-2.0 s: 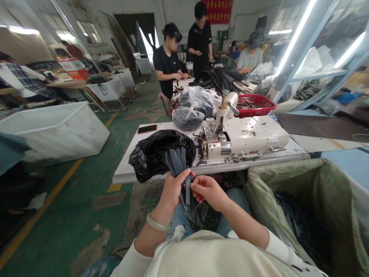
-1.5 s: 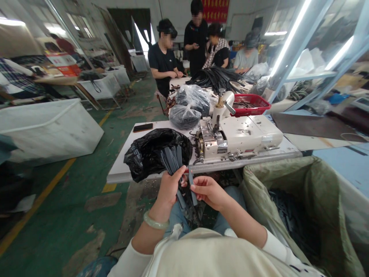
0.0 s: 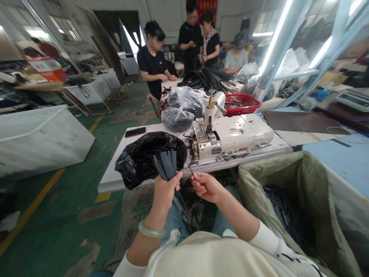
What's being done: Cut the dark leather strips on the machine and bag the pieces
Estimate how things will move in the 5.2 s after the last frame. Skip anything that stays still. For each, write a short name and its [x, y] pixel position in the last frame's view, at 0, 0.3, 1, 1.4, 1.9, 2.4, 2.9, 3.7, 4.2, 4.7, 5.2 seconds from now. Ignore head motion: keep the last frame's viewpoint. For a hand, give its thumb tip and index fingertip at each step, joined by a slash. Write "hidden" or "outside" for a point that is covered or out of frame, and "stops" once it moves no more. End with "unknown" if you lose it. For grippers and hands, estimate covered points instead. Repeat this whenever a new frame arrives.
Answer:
bundle of dark leather strips: [170, 177] [166, 176] [172, 178] [185, 187] [168, 181] [170, 181] [168, 179] [169, 176] [180, 176] [181, 183] [174, 185]
dark leather strip: hidden hidden hidden [195, 172] [190, 174] [189, 176] [207, 145] [239, 145] [256, 164] hidden hidden
left hand: [182, 173]/[179, 174] [176, 171]/[176, 172] [183, 174]/[184, 171] [197, 185]/[196, 184] [180, 174]/[180, 180] [182, 174]/[181, 180] [181, 172]/[177, 180] [180, 171]/[177, 179] [192, 173]/[188, 180] [194, 178]/[191, 184] [188, 181]/[188, 181]

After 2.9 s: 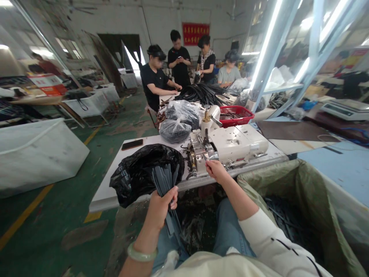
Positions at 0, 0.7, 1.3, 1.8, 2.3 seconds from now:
bundle of dark leather strips: [167, 194] [167, 191] [179, 191] [180, 198] [173, 201]
dark leather strip: [205, 157] [237, 155] [255, 175] hidden hidden
left hand: [180, 187]/[176, 196] [179, 185]/[176, 194] [192, 188]/[188, 195] [194, 193]/[191, 199] [187, 196]/[187, 196]
right hand: [204, 163]/[206, 170] [236, 156]/[234, 163] [255, 184]/[250, 176] [267, 186]/[261, 186] [203, 177]/[199, 178]

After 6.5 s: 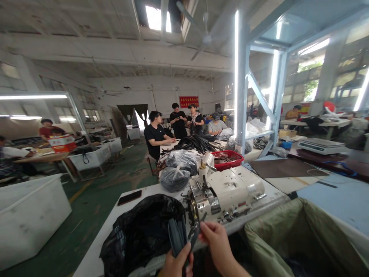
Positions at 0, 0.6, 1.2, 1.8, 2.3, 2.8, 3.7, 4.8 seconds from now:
bundle of dark leather strips: hidden [165, 252] [182, 252] [189, 249] [177, 253] [171, 255] [180, 261] [196, 261]
dark leather strip: [197, 229] [202, 218] [208, 224] [202, 225] [206, 198] [243, 199] hidden hidden
right hand: [200, 222]/[200, 231] [206, 209]/[206, 212] [208, 218]/[210, 216] [205, 217]/[201, 223] [209, 198]/[209, 201] [242, 203]/[239, 209] outside [220, 227]/[214, 229]

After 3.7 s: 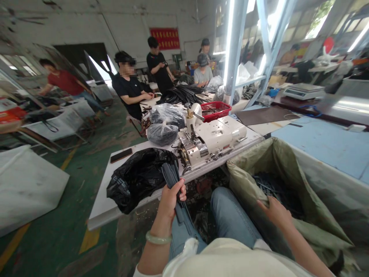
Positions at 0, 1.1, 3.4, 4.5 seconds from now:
bundle of dark leather strips: [174, 189] [187, 187] [147, 187] [159, 183]
dark leather strip: hidden [203, 173] [195, 148] hidden
left hand: [185, 179]/[184, 180] [198, 179]/[198, 180] [155, 180]/[157, 184] [166, 173]/[167, 178]
right hand: [259, 200]/[266, 198] [206, 162]/[201, 165] [195, 149]/[198, 155] [247, 154]/[249, 158]

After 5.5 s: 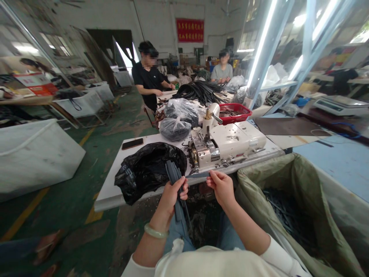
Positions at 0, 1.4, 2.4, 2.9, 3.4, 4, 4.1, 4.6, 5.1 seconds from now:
bundle of dark leather strips: [176, 187] [176, 184] [181, 184] [169, 186] [168, 187] [181, 186] [183, 187] [186, 195] [179, 191]
dark leather strip: [199, 175] [199, 183] [197, 184] [207, 148] [215, 144] [260, 168] hidden hidden hidden
left hand: [186, 177]/[187, 182] [188, 176]/[184, 182] [194, 181]/[192, 180] [179, 176]/[175, 186] [178, 177]/[174, 187] [192, 179]/[189, 183] [193, 180]/[190, 183] [197, 188]/[197, 191] [190, 181]/[192, 186]
right hand: [210, 172]/[209, 174] [213, 169]/[197, 181] [200, 183]/[197, 192] [207, 148]/[210, 154] [219, 147]/[218, 154] [261, 177]/[262, 171] [270, 182]/[276, 178] [194, 171]/[191, 173] [205, 164]/[203, 164]

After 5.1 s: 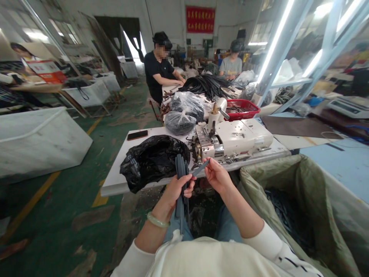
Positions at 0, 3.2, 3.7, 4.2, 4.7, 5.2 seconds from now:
bundle of dark leather strips: [182, 183] hidden hidden [64, 256] [149, 185] [171, 182]
dark leather strip: [200, 168] hidden hidden hidden [169, 168] [188, 168]

